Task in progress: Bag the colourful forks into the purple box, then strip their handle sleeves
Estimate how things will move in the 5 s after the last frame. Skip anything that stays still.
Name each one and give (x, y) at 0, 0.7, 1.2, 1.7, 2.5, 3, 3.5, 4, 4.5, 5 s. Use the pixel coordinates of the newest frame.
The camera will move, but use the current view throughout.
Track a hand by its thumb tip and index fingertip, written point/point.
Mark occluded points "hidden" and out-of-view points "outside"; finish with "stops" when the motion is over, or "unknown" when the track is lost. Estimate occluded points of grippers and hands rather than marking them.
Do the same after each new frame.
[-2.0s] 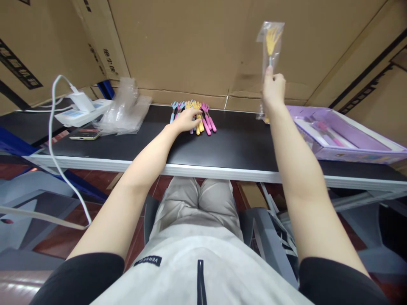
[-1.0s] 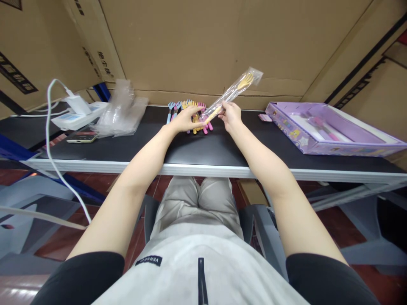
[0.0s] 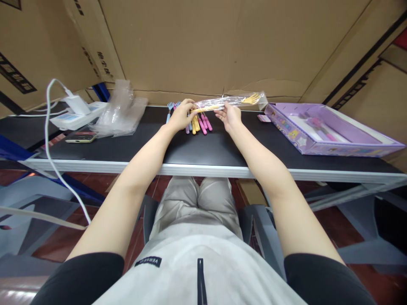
yellow claw-shaped fork: (225, 105) (221, 106) (215, 105) (215, 106) (214, 107) (213, 108) (204, 111) (187, 102) (184, 112) (184, 111)
clear plastic sleeve: (231, 102) (233, 102) (234, 102) (237, 102) (242, 105) (235, 105) (227, 105) (248, 97) (228, 101) (222, 104)
left hand: (197, 112)/(197, 113) (194, 110)/(193, 111) (187, 109)/(188, 109) (186, 111)/(189, 112) (185, 113)/(188, 114) (193, 116)/(190, 116) (192, 116)/(193, 118) (183, 113)/(185, 107) (183, 122)/(186, 116) (183, 116)/(183, 116)
right hand: (221, 91)/(224, 103) (223, 92)/(228, 102) (234, 89)/(231, 100) (252, 90)/(237, 95) (257, 103)/(246, 99) (249, 103)/(240, 100) (238, 94)/(229, 98) (271, 102)/(262, 93) (254, 96)/(244, 94) (248, 93)/(239, 95)

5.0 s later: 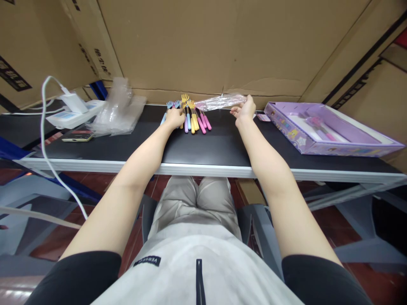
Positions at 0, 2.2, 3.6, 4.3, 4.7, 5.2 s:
clear plastic sleeve: (221, 103) (186, 132) (200, 118) (200, 132) (208, 149) (201, 151)
small pink label card: hidden (200, 113) (220, 100) (221, 100) (207, 108) (199, 115)
left hand: (182, 114)/(182, 115) (199, 110)/(195, 112) (196, 120)/(199, 110) (207, 117)/(206, 112) (204, 109)/(202, 113) (197, 114)/(197, 111)
right hand: (248, 92)/(239, 94) (197, 107)/(203, 112) (211, 106)/(220, 100) (211, 106)/(219, 106) (206, 119)/(211, 114) (201, 117)/(203, 115)

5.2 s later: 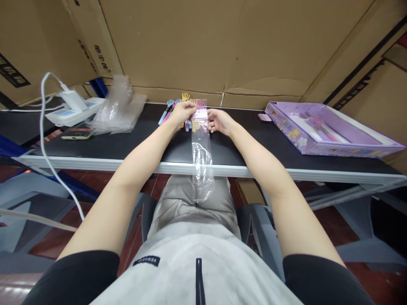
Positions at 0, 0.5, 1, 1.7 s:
clear plastic sleeve: (202, 151) (188, 154) (188, 153) (185, 142)
left hand: (198, 113)/(198, 110) (199, 114)/(199, 112) (205, 117)/(201, 118) (202, 119)/(199, 117)
right hand: (202, 116)/(204, 114) (203, 114)/(207, 115) (206, 115)/(208, 116) (210, 112)/(212, 111)

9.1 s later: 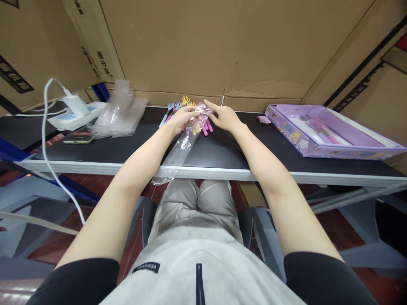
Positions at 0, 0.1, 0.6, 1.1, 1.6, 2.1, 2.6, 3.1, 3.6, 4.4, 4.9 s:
clear plastic sleeve: (181, 147) (181, 146) (181, 146) (193, 132) (204, 120) (209, 120) (210, 121) (204, 118) (201, 119) (214, 106) (209, 105)
left hand: (201, 115)/(202, 112) (202, 114)/(201, 110) (202, 112)/(199, 107) (203, 115)/(201, 109) (203, 116)/(203, 112) (207, 128)/(211, 115) (205, 125)/(209, 119) (201, 118)/(207, 108) (202, 119)/(206, 108) (207, 121)/(201, 100) (204, 123)/(205, 105)
right hand: (207, 114)/(202, 100) (205, 116)/(201, 99) (207, 114)/(198, 104) (217, 103)/(216, 101) (225, 94)/(228, 95) (228, 99)/(234, 102) (234, 99)/(240, 99) (234, 95)/(232, 104) (225, 100)/(224, 107) (222, 90)/(220, 93) (209, 97)/(208, 97)

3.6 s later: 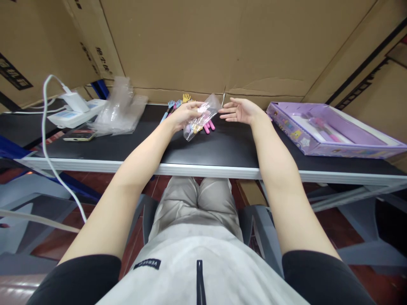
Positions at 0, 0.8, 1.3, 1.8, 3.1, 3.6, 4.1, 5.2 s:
clear plastic sleeve: (202, 117) (215, 104) (209, 103) (210, 101) (133, 103) (129, 101) stops
left hand: (203, 117)/(207, 106) (208, 119)/(201, 98) (204, 121)/(205, 103) (206, 118)/(207, 104) (144, 112)/(135, 105) (141, 111)/(129, 103) (137, 108)/(129, 105) (155, 108)/(145, 101)
right hand: (226, 98)/(225, 105) (223, 87)/(221, 90) (211, 94)/(210, 94) (211, 96)/(208, 91) (223, 123)/(221, 119) stops

